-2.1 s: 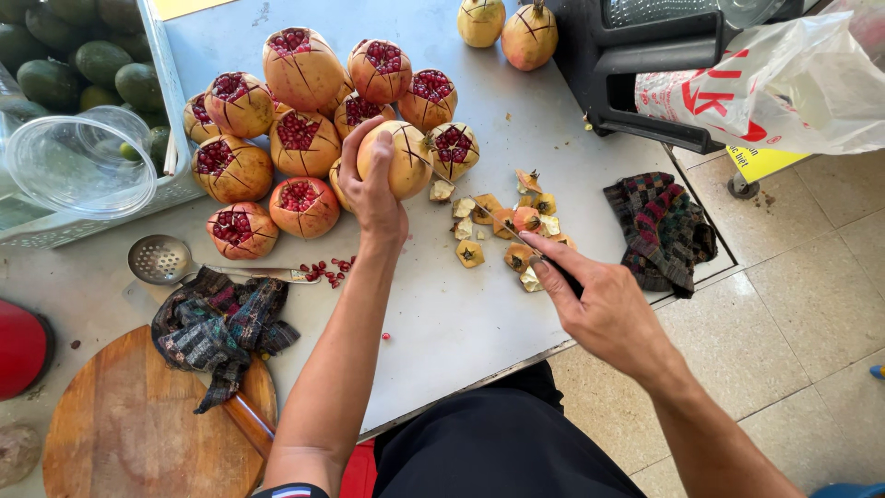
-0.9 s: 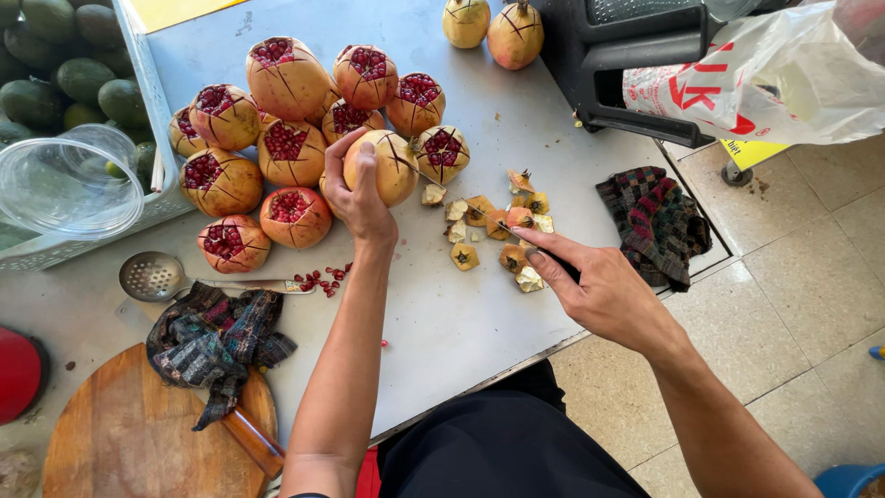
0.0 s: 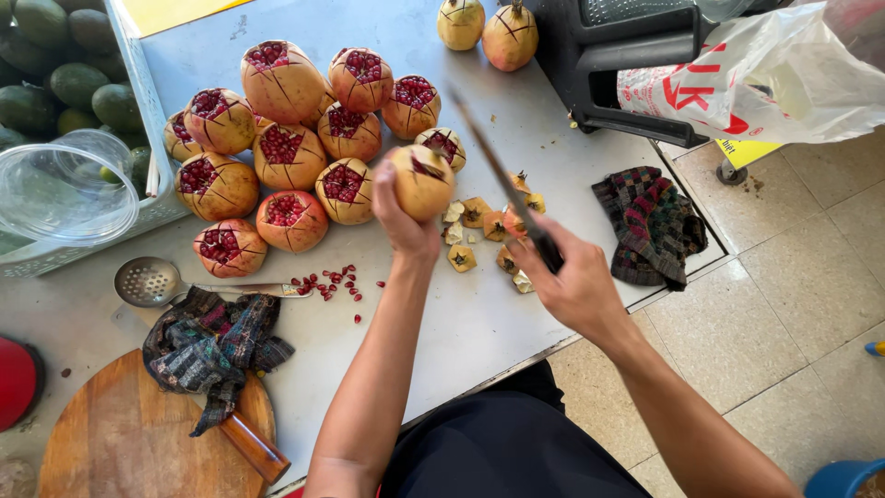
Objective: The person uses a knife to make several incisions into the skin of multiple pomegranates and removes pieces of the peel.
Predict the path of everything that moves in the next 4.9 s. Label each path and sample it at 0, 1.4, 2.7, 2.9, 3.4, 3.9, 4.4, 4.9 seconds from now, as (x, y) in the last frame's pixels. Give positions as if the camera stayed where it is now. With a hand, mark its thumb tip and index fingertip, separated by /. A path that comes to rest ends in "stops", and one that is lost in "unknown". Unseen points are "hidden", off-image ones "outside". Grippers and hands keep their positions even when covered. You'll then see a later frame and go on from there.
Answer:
long knife with black handle: (507, 184) (503, 170) (481, 176) (480, 174) (475, 181) (451, 194) (449, 201) (465, 173)
yellow-orange pomegranate: (419, 181) (408, 221) (442, 260) (442, 260) (442, 260) (402, 252) (389, 248) (426, 244)
pale piece of pomegranate peel: hidden (474, 213) (469, 228) (465, 226) (452, 203) stops
small orange pomegranate crown piece: hidden hidden hidden (443, 227) (396, 237) stops
left hand: (384, 169)/(398, 150) (430, 239)/(384, 195) (456, 228)/(454, 216) (423, 231)/(419, 219) (444, 280)/(401, 242) (411, 251)/(399, 242) (384, 248)/(398, 230) (455, 277)/(409, 204)
right hand: (512, 250)/(518, 211) (494, 202)/(494, 219) (481, 208)/(484, 226) (481, 211)/(480, 224) (476, 224)/(480, 205) (461, 241)/(463, 229) (456, 251)/(456, 245) (468, 230)/(461, 237)

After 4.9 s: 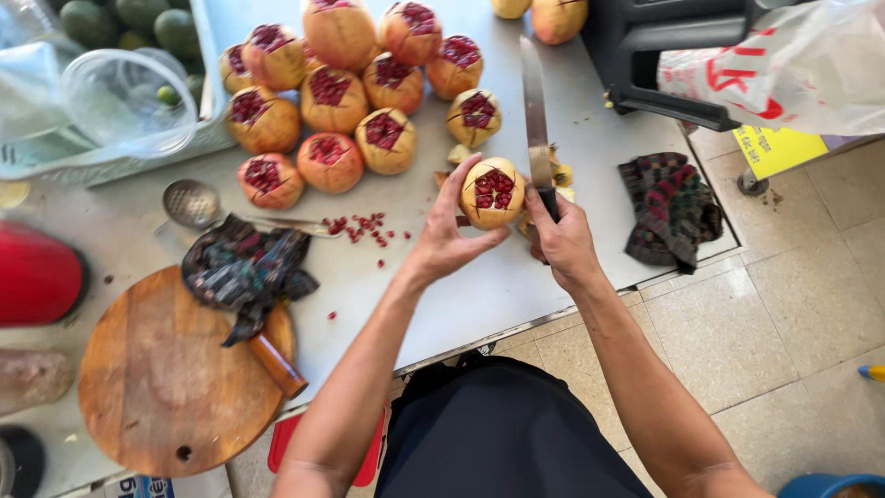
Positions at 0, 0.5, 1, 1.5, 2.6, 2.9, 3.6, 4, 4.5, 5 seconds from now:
long knife with black handle: (538, 134) (592, 116) (614, 119) (610, 105) (608, 109) (603, 100) (590, 163) (605, 139) (598, 115) (586, 124)
yellow-orange pomegranate: (492, 192) (550, 167) (601, 111) (599, 104) (591, 75) (595, 80) (563, 54) (560, 65) (584, 87) (574, 83)
left hand: (510, 232)/(478, 153) (549, 215)/(536, 127) (596, 166)/(584, 72) (598, 155)/(583, 66) (597, 129)/(569, 37) (600, 136)/(579, 46) (562, 81)/(534, 34) (571, 93)/(539, 38) (589, 139)/(563, 49) (581, 129)/(551, 54)
right hand: (529, 191)/(518, 199) (586, 169)/(575, 155) (623, 196)/(626, 170) (617, 183)/(626, 150) (618, 188)/(624, 154) (613, 183)/(618, 151) (605, 227)/(611, 192) (616, 206)/(619, 173) (610, 189)/(615, 156) (605, 198)/(612, 161)

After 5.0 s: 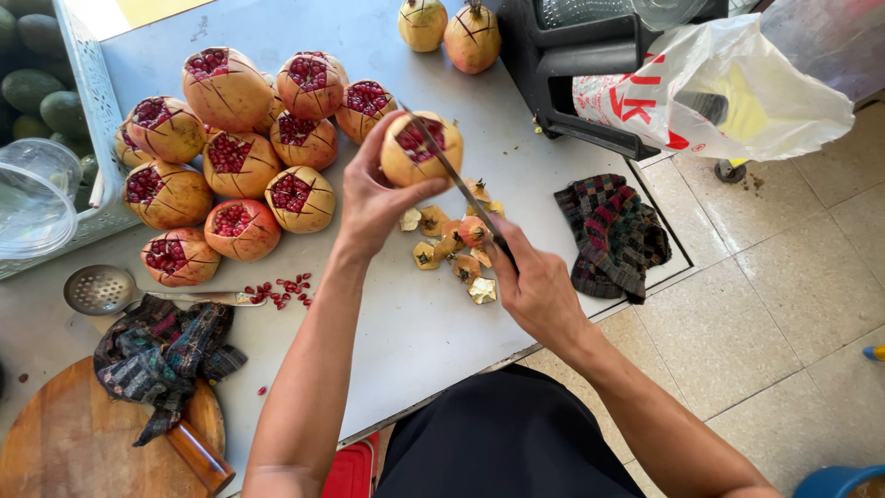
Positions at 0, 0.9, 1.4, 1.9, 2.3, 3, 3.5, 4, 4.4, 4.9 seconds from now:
long knife with black handle: (456, 180) (483, 177) (465, 179) (469, 203) (496, 212) (461, 181) (458, 195) (493, 211) (468, 178) (467, 182)
yellow-orange pomegranate: (420, 151) (415, 146) (433, 153) (411, 140) (392, 123) (425, 153) (412, 148) (375, 127) (423, 154) (435, 162)
left hand: (447, 189)/(410, 116) (437, 182)/(394, 111) (446, 196)/(413, 109) (421, 175)/(387, 100) (378, 141)/(368, 93) (450, 195)/(411, 111) (434, 187)/(397, 112) (376, 137)/(364, 96) (442, 197)/(410, 109) (448, 204)/(417, 116)
right hand: (490, 249)/(490, 211) (504, 246)/(503, 212) (491, 247)/(490, 210) (500, 268)/(502, 229) (517, 270)/(519, 235) (486, 254)/(488, 209) (487, 256)/(487, 209) (512, 272)/(513, 231) (493, 251)/(495, 209) (490, 251)/(492, 206)

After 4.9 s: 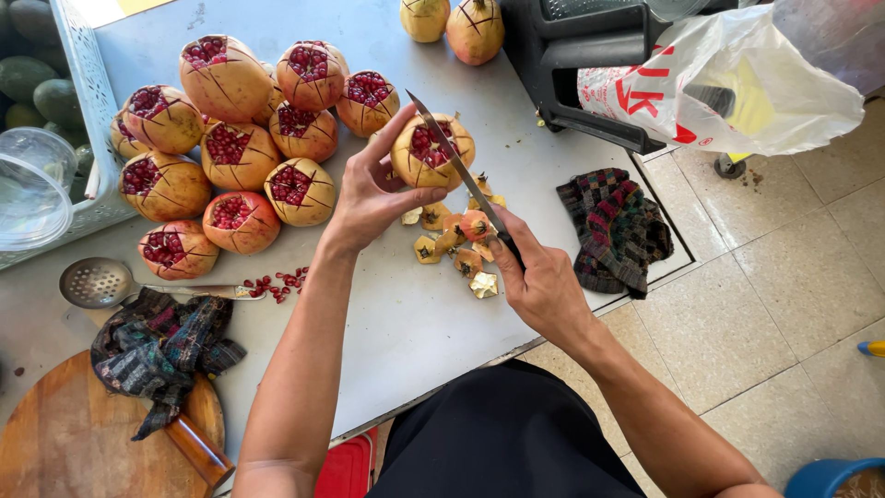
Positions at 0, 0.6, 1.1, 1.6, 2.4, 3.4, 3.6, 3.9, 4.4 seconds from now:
long knife with black handle: (465, 174) (474, 218) (486, 182) (482, 185) (476, 132) (507, 136) (511, 137) (532, 142) (513, 186)
yellow-orange pomegranate: (433, 154) (388, 126) (412, 135) (330, 145) (179, 177) stops
yellow-green pomegranate: (425, 17) (425, 17) (425, 17) (425, 17) (425, 17) (429, 47) (441, 58) (454, 53) (406, 119)
left hand: (445, 197)/(414, 106) (387, 154)/(364, 89) (431, 170)/(398, 96) (357, 168)/(301, 116) (305, 103)/(247, 56) (426, 60)/(421, 25) (448, 83)/(437, 34) (462, 92)/(449, 25) (357, 82)/(401, 88)
right hand: (488, 244)/(490, 199) (502, 273)/(498, 229) (505, 248)/(508, 207) (499, 247)/(501, 212) (484, 182)/(486, 156) (512, 188)/(514, 168) (517, 187)/(517, 169) (540, 198)/(536, 179) (544, 227)/(535, 193)

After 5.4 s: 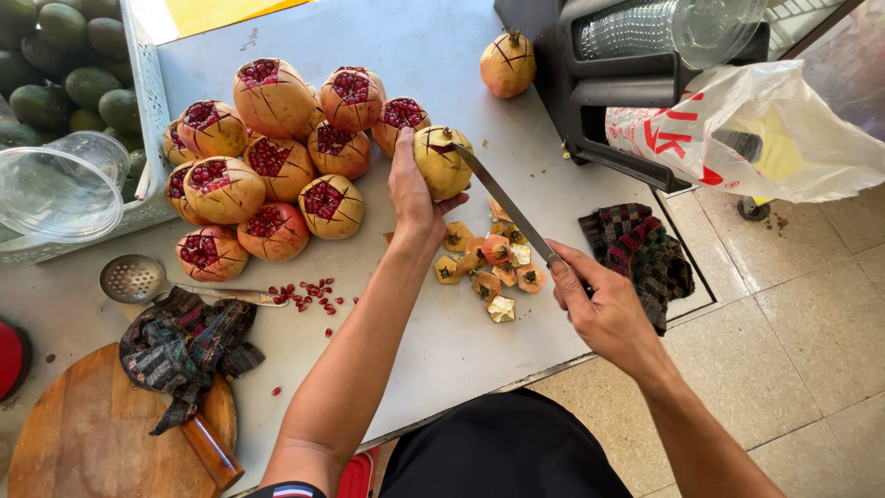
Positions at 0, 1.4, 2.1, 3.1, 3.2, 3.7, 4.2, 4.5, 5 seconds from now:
long knife with black handle: (519, 219) (529, 146) (539, 158) (485, 187) (483, 188) (486, 199) (483, 204) (474, 203) (491, 237)
yellow-green pomegranate: (441, 162) (485, 215) (463, 226) (464, 181) (463, 182) (460, 185) (450, 180) (442, 179) (408, 143)
left hand: (406, 130)/(435, 136) (462, 178)/(487, 194) (435, 192)/(461, 186) (482, 222)/(457, 141) (481, 222)/(456, 141) (482, 221)/(458, 147) (474, 215)/(446, 142) (466, 213)/(436, 142) (409, 155)/(395, 114)
right hand: (553, 269)/(545, 245) (511, 228)/(532, 178) (518, 219)/(530, 195) (507, 257)/(507, 222) (506, 257)/(507, 221) (507, 264)/(509, 224) (505, 269)/(509, 229) (497, 263)/(499, 224) (519, 297)/(520, 257)

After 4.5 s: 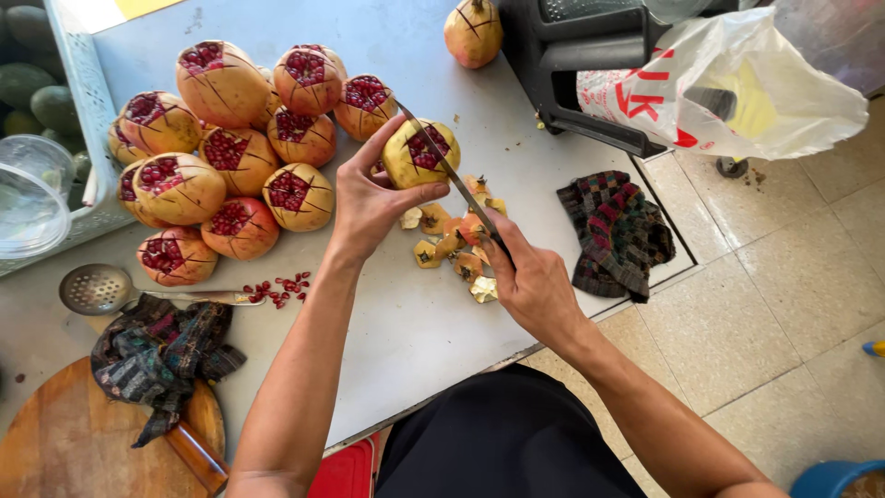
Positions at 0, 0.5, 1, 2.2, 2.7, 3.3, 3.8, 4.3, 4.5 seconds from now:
long knife with black handle: (455, 178) (475, 214) (490, 164) (465, 177) (466, 204) (486, 174) (461, 163) stops
yellow-green pomegranate: (420, 155) (381, 118) (412, 143) (428, 156) (396, 132) (390, 127) (435, 152) (433, 156) (442, 165)
left hand: (447, 190)/(411, 115) (383, 130)/(366, 87) (439, 177)/(399, 97) (443, 194)/(419, 114) (392, 151)/(375, 97) (418, 156)/(377, 88) (457, 194)/(426, 110) (457, 196)/(425, 115) (459, 200)/(425, 118)
right hand: (482, 240)/(483, 199) (506, 273)/(505, 232) (508, 239)/(512, 202) (494, 246)/(494, 206) (498, 265)/(499, 228) (508, 246)/(509, 208) (488, 240)/(489, 197) stops

